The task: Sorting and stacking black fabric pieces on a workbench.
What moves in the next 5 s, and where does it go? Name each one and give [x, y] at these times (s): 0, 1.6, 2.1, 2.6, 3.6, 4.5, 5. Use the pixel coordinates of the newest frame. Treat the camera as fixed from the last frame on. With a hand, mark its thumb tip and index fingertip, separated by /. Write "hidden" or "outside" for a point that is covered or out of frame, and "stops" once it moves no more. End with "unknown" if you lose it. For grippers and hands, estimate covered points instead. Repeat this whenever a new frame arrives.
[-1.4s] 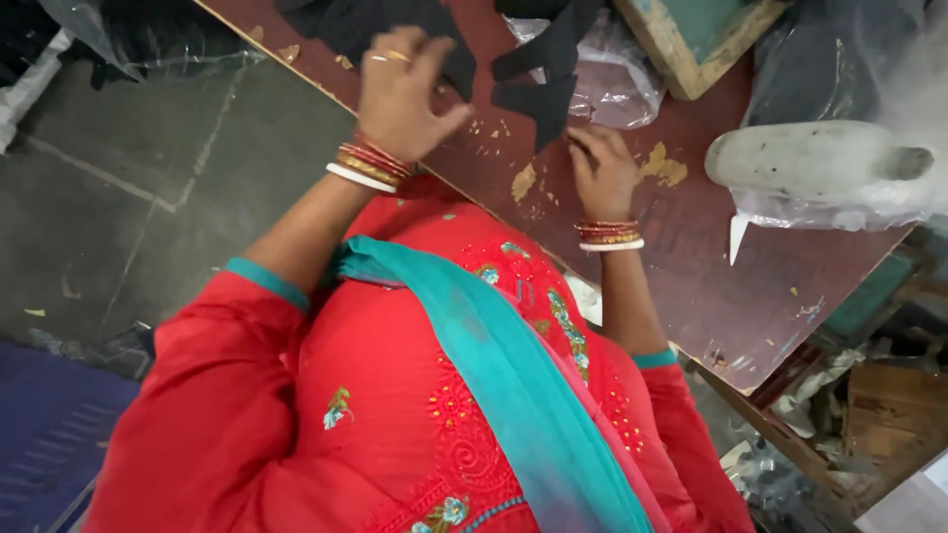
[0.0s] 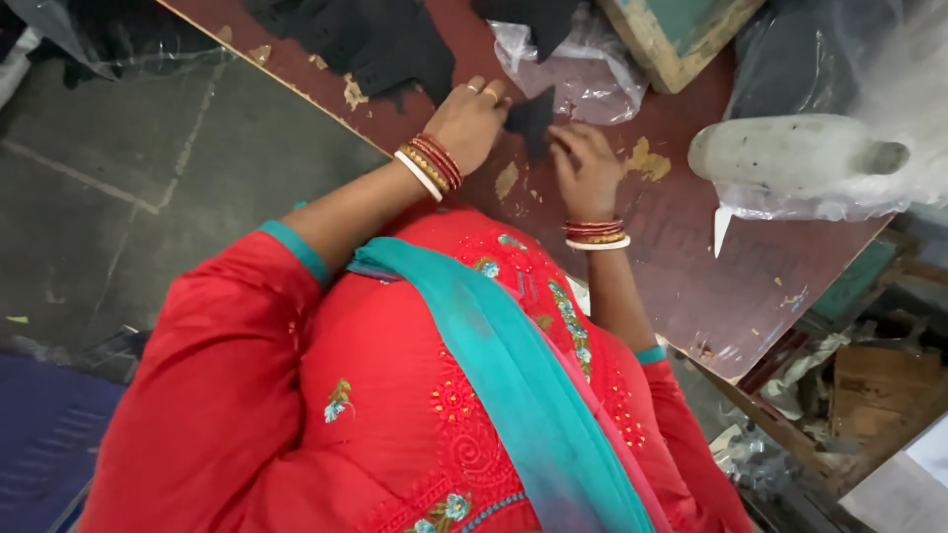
stack of black fabric pieces: [536, 18] [539, 23] [516, 51] [511, 94] [483, 69] stops
left hand: [501, 115]/[501, 105] [537, 70]/outside [534, 84]/outside [485, 154]/[489, 120] unknown
right hand: [556, 144]/[556, 125] [573, 179]/[576, 162] [571, 173]/[574, 157] [546, 166]/[548, 150] [543, 163]/[542, 149] [508, 162]/[502, 149] [538, 140]/[537, 125]

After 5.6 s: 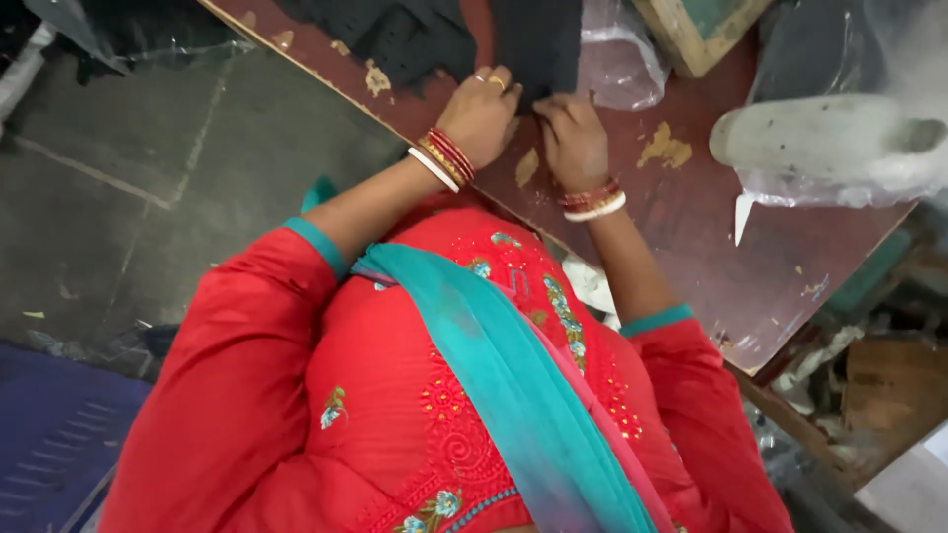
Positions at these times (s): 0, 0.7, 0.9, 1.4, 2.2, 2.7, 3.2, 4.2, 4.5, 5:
left hand: [515, 121]/[516, 88] [520, 116]/[520, 68] [515, 125]/[521, 97] [517, 130]/[518, 99] [521, 134]/[529, 99] [521, 135]/[514, 114] outside [522, 135]/[524, 110] [522, 137]/[524, 109] [446, 72]/[426, 22]
right hand: [545, 118]/[538, 104] [569, 105]/[567, 87] [550, 115]/[547, 99] [558, 136]/[554, 121] [567, 126]/[566, 111] [550, 144]/[547, 130] [581, 142]/[581, 125] [547, 124]/[542, 108] [548, 158]/[544, 143] [572, 138]/[574, 123]

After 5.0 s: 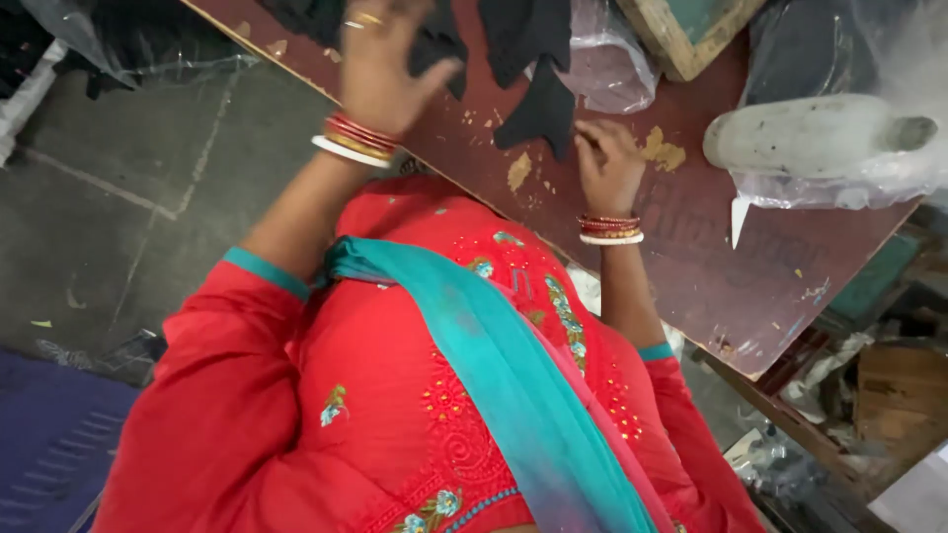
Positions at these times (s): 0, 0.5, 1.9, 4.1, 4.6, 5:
pointed black fabric piece: [438, 47] [546, 95] [540, 106] hidden hidden hidden
left hand: [458, 73]/[439, 24] [526, 140]/[522, 116] [518, 123]/[509, 100] [665, 168]/[679, 138] [672, 157]/[693, 137] [647, 244]/[681, 226]
right hand: [582, 140]/[584, 125] [552, 121]/[547, 106] [576, 144]/[579, 130] outside outside outside

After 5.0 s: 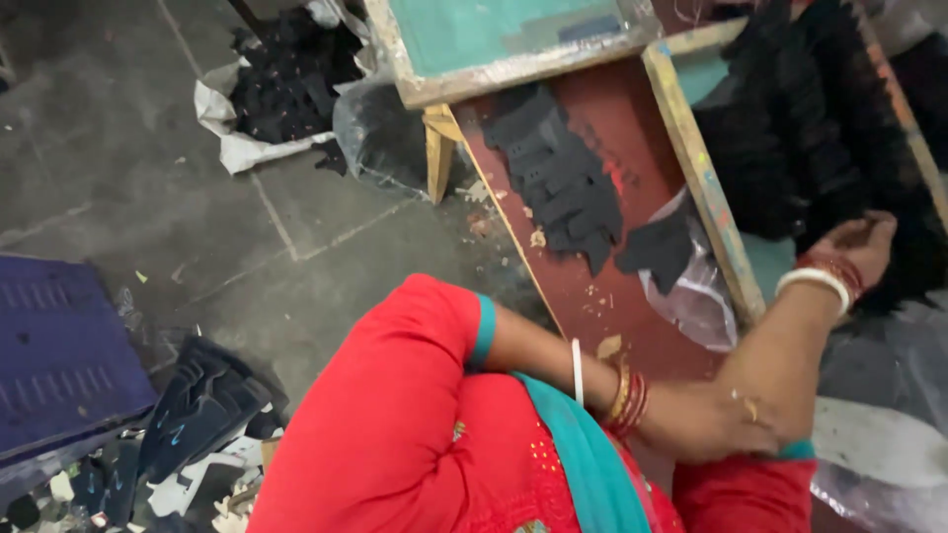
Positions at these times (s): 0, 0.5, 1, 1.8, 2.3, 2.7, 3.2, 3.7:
stack of black fabric pieces: [658, 249] [658, 249] [658, 249] [689, 252] [706, 275] stops
pointed black fabric piece: hidden hidden hidden hidden [666, 311] [646, 309] [665, 304] [661, 316]
pointed black fabric piece: hidden hidden hidden hidden hidden hidden [619, 230] [643, 251]
left hand: [740, 438]/[776, 437] [722, 431]/[744, 426] [723, 421]/[752, 417] [690, 300]/[706, 241] [633, 323]/[651, 289] [630, 310]/[646, 293] [634, 308]/[649, 291] [627, 260]/[633, 236]
right hand: [901, 225]/[885, 216] [884, 238]/[867, 229] [880, 233]/[866, 223] [824, 320]/[826, 310] [689, 355]/[697, 345] [657, 312]/[663, 303] [647, 325]/[650, 313] [720, 332]/[726, 324]

